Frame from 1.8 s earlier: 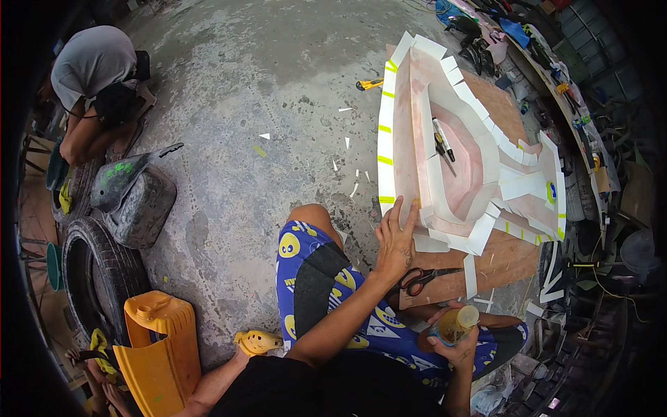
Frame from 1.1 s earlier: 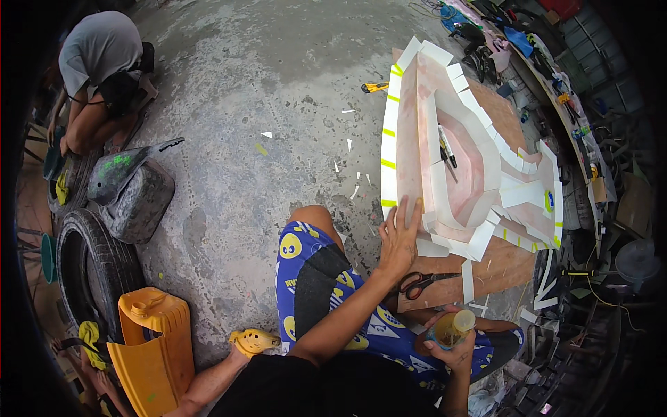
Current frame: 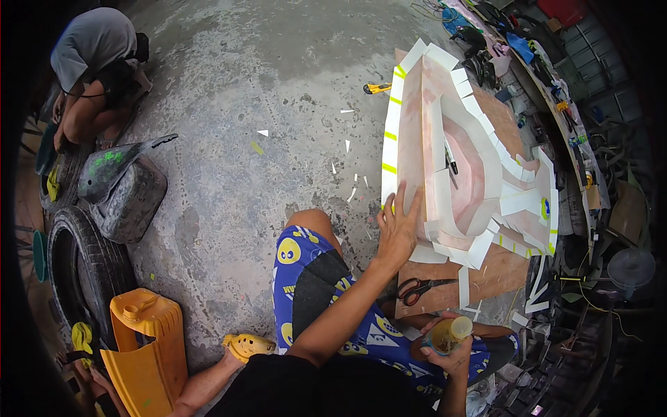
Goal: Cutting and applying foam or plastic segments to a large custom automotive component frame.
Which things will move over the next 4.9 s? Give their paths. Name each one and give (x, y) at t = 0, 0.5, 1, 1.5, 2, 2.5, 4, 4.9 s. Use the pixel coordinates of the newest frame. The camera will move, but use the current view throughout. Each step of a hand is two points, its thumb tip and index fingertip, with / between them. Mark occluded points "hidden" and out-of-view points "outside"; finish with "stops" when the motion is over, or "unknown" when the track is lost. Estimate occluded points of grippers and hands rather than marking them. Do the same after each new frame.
plastic bottle of amber glue: (446, 336) (445, 336) (443, 335) (446, 334) (447, 340) (454, 338) (522, 343) (529, 346)
left hand: (403, 225)/(416, 186) (405, 209)/(418, 170) (397, 215)/(408, 180) (393, 151)/(396, 117) (410, 130)/(418, 95) (414, 132)/(423, 98) (488, 342)/(514, 330) (485, 340)/(512, 342)
right hand: (420, 351)/(442, 313) (420, 350)/(441, 312) (417, 351)/(440, 313) (420, 350)/(443, 313) (419, 352)/(438, 328) (426, 351)/(443, 328) (517, 365)/(534, 322) (524, 368)/(542, 330)

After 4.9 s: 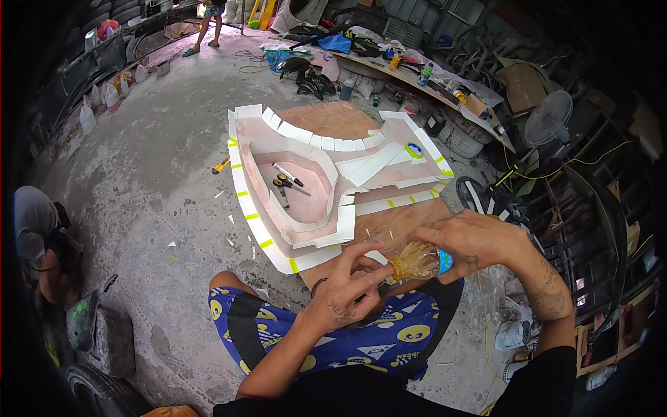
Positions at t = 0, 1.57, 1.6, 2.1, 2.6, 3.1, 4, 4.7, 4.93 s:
plastic bottle of amber glue: (422, 262) (377, 291) (379, 290) (342, 301) (336, 326) hidden hidden hidden hidden
left hand: (370, 285)/(391, 270) (356, 264)/(397, 268) (355, 262)/(397, 264) (330, 276)/(367, 240) (207, 174)/(215, 142) (256, 191)/(246, 160) (261, 189)/(255, 158) (257, 194)/(253, 163) (255, 181)/(248, 153)
right hand: (441, 281)/(421, 241) (394, 323)/(367, 284) (395, 323)/(369, 284) (343, 329)/(328, 290) (334, 352)/(319, 317) unknown

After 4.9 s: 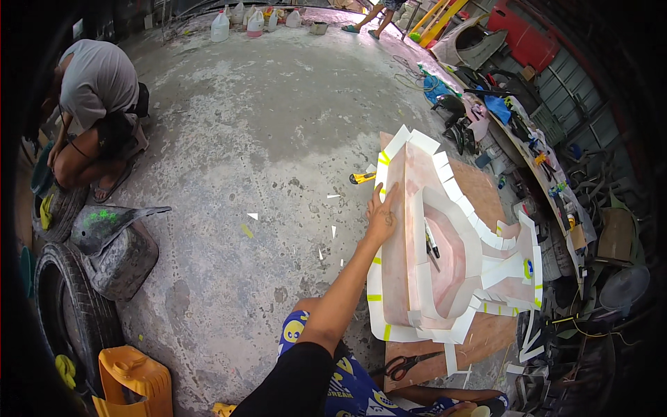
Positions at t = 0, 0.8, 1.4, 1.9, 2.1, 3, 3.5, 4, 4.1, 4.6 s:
plastic bottle of amber glue: hidden hidden hidden (538, 351) (509, 337) (501, 332) (492, 330) (490, 327) (490, 327) (499, 328)
left hand: (386, 216)/(398, 184) (383, 165)/(392, 140) (373, 167)/(372, 142) (254, 260)/(246, 237) (286, 317)/(272, 277) (510, 329)/(529, 319) (510, 337)/(533, 315) (393, 372)/(399, 348) (427, 366)/(439, 343) (509, 329)/(526, 323)

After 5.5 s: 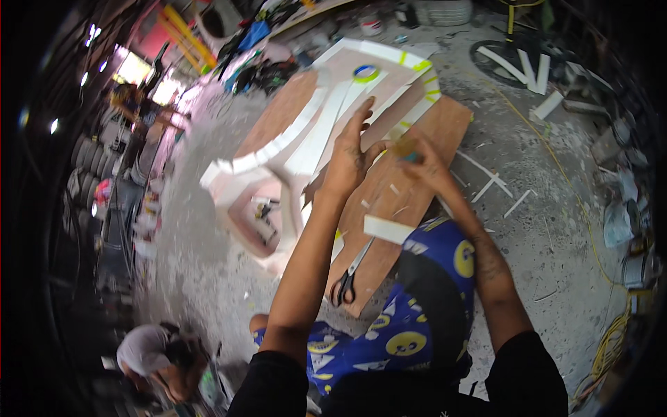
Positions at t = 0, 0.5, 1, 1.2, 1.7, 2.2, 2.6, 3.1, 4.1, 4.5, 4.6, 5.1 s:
large black and red scissors: (348, 277) (348, 277) (348, 277) (348, 277) (348, 277) (348, 277) (348, 277) (348, 277) (353, 274) (340, 286) (338, 286) (317, 295)
white rectangular plastic strip: (388, 229) (388, 229) (388, 229) (388, 229) (388, 229) (388, 229) (388, 229) (388, 229) (408, 218) (398, 237) (393, 248) (349, 299)
left hand: (383, 147)/(371, 110) (333, 307)/(334, 285) (338, 310)/(333, 289) (346, 308)/(340, 284) (401, 302)/(400, 286) (342, 309)/(339, 295) (343, 294)/(342, 279) (334, 311)/(328, 291) (358, 287)/(345, 273) (351, 297)/(338, 283) (349, 296)/(338, 283) (322, 303)/(306, 284)
right hand: (402, 161)/(411, 129) (465, 204)/(463, 189) (362, 309)/(366, 305) (372, 293)/(375, 289) (419, 252)/(422, 242) (408, 248)/(409, 236) (394, 263)/(393, 258) (398, 262)/(400, 258) (426, 228)/(430, 227) (423, 230)/(426, 225) (415, 239)/(418, 233) (373, 294)/(373, 288)

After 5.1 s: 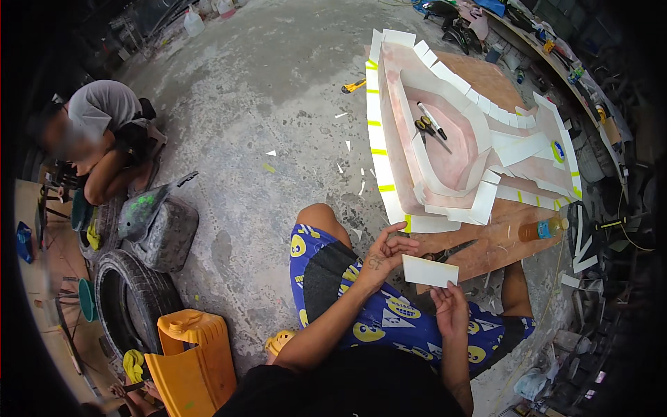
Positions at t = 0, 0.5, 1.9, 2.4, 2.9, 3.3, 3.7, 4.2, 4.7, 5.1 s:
white rectangular plastic strip: (430, 272) (479, 271) (479, 263) stops
left hand: (408, 256)/(405, 224) (390, 212)/(377, 190) (407, 219)/(377, 175) (407, 220)/(377, 176) (398, 224)/(365, 183) (382, 238)/(362, 206) (380, 236)/(361, 207) (416, 247)/(426, 223) (418, 243)/(423, 215) (424, 218)/(423, 227)
right hand: (451, 285)/(450, 279) (492, 283)/(494, 281) (424, 230)/(427, 208) (424, 230)/(424, 208) (437, 256)/(437, 250) (471, 229)/(458, 229) (464, 212)/(455, 215) (448, 212)/(428, 222) (440, 216)/(425, 219) (443, 230)/(444, 209)

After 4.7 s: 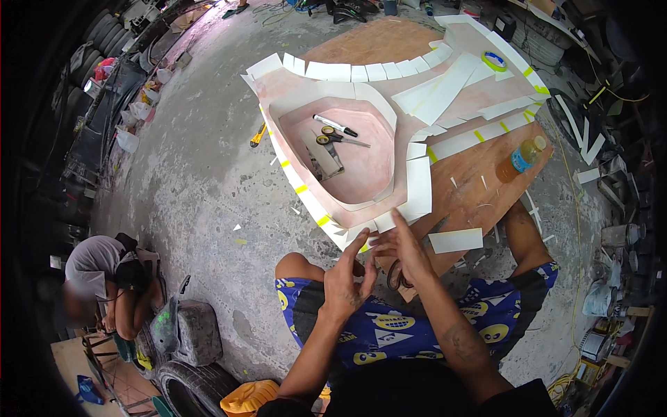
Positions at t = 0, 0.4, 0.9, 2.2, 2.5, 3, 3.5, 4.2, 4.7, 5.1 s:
large black and red scissors: (397, 275) (397, 275) (397, 275) (418, 251) (415, 256) (402, 268) (384, 294) (457, 297) (458, 296) (414, 240)
white rectangular plastic strip: (455, 241) (455, 241) (455, 241) (445, 235) (458, 236) (428, 246) (478, 255) (491, 270) (495, 271) (471, 266)
left hand: (370, 262)/(357, 236) (374, 227)/(381, 235) (375, 224)/(380, 227) (405, 274)/(399, 253) (395, 266)/(391, 243) (395, 268)/(392, 254) (384, 319)/(376, 282) (438, 324)/(436, 277) (439, 323)/(438, 281) (398, 256)/(397, 231)
right hand: (386, 219)/(377, 227) (393, 234)/(381, 214) (392, 226)/(381, 211) (460, 248)/(465, 249) (471, 239)/(469, 242) (438, 263)/(436, 251) (477, 275)/(473, 266) (493, 287)/(488, 274) (494, 285)/(491, 273) (481, 273)/(479, 265)

